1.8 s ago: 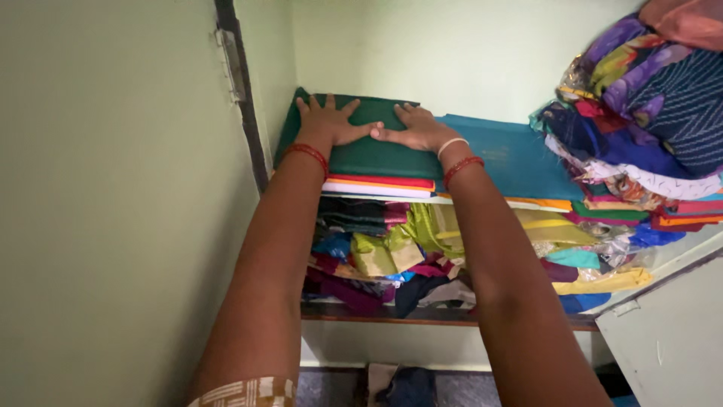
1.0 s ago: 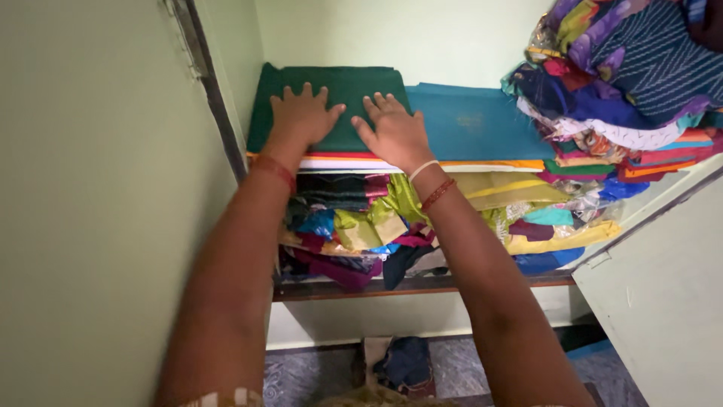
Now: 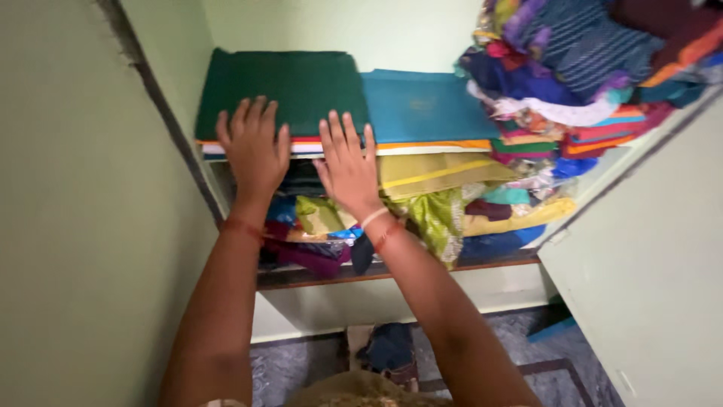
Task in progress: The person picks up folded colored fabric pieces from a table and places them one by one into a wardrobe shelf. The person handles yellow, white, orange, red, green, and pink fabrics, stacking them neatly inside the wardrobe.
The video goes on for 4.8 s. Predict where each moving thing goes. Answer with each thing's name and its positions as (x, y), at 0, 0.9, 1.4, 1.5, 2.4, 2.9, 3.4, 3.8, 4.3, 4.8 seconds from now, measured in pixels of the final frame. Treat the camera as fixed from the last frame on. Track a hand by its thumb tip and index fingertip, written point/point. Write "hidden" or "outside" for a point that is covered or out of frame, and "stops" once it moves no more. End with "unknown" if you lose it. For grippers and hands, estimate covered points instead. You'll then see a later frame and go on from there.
left hand: (286, 127)/(270, 102) (497, 346)/(484, 297) outside outside unknown
right hand: (317, 160)/(324, 121) (541, 377)/(563, 357) outside outside unknown

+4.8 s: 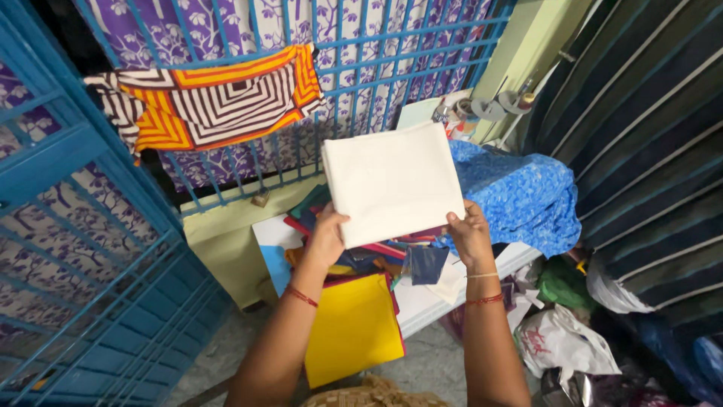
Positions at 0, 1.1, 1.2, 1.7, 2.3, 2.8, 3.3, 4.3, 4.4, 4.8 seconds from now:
folded white fabric: (393, 183) (253, 282) (240, 304) (229, 350) outside outside hidden hidden hidden hidden
left hand: (346, 217)/(352, 197) (213, 312)/(225, 292) (188, 326)/(199, 303) (137, 386)/(124, 355) outside outside unknown
right hand: (450, 213)/(455, 203) (301, 286)/(306, 260) (335, 265)/(341, 250) (287, 355)/(278, 318) outside outside unknown

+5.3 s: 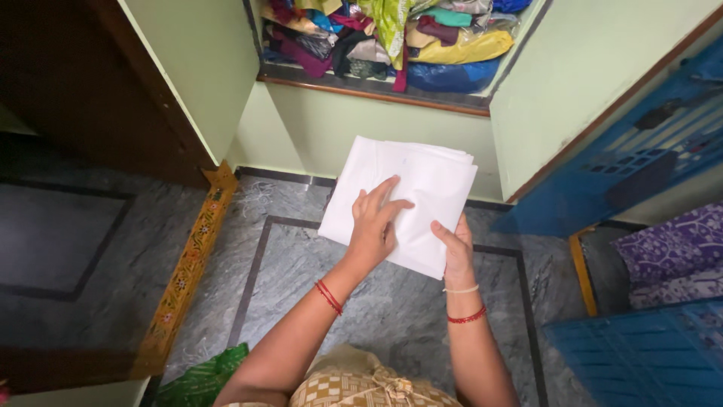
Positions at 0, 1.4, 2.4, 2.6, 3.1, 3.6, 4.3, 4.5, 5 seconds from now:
folded white fabric: (402, 201) (296, 42) outside outside outside outside stops
left hand: (385, 226)/(407, 209) (249, 49)/(259, 31) outside outside outside outside outside outside outside
right hand: (434, 223)/(440, 201) (354, 73)/(355, 58) outside outside outside outside outside outside outside

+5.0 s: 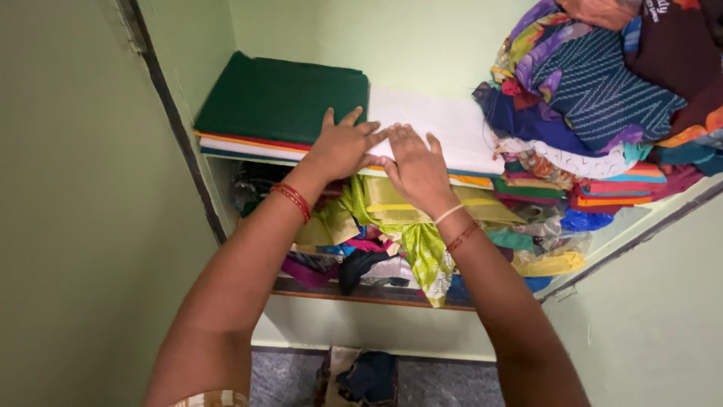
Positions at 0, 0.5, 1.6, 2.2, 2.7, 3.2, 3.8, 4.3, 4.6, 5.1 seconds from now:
left hand: (377, 162)/(385, 131) (381, 162)/(388, 131) (397, 164)/(384, 124) (394, 165)/(386, 125) (396, 166)/(383, 126) (375, 202)/(377, 157) (372, 333)/(365, 280) outside outside unknown
right hand: (384, 159)/(393, 130) (457, 148)/(468, 141) (405, 131)/(419, 113) (395, 141)/(406, 126) (439, 136)/(448, 126) (400, 205)/(424, 168) (375, 326)/(396, 288) outside outside unknown

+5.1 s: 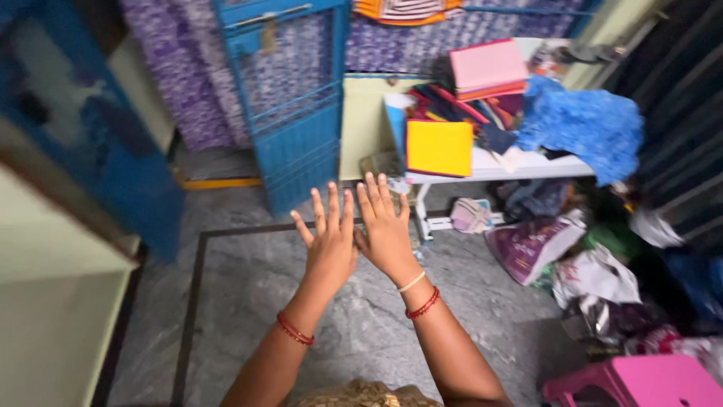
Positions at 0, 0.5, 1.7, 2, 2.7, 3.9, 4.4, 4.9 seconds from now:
folded light pink fabric: (489, 66) (489, 66) (489, 66) (484, 57) (484, 54) (424, 65) (409, 77) (402, 89)
left hand: (352, 239)/(346, 192) (433, 205)/(442, 156) (445, 100)/(440, 66) (446, 98)/(442, 66) (452, 96)/(446, 67) (408, 44)/(421, 60) (405, 74)/(409, 68) (388, 74)/(389, 66)
right hand: (355, 231)/(360, 187) (433, 197)/(443, 159) (485, 82)/(479, 82) (490, 70)/(495, 76) (491, 64)/(495, 62) (444, 68)/(442, 62) (435, 86)/(434, 79) (434, 94)/(428, 90)

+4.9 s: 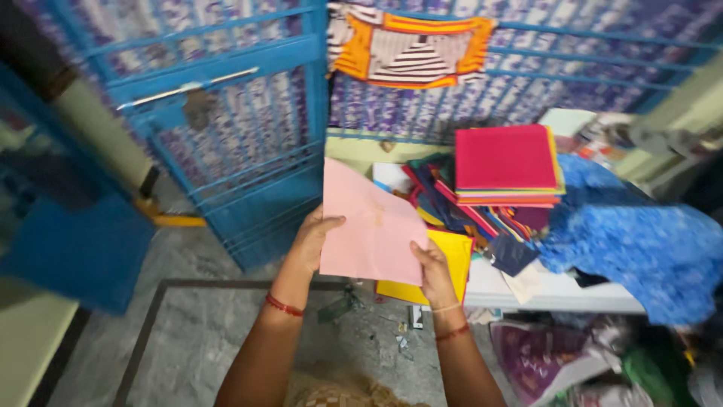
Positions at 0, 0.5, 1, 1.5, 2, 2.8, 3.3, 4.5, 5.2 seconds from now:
folded light pink fabric: (371, 228) (277, 290) outside outside outside hidden hidden hidden hidden
left hand: (343, 221)/(349, 204) (221, 298)/(202, 279) outside unknown
right hand: (413, 246)/(408, 234) (328, 273)/(326, 233) outside outside outside unknown

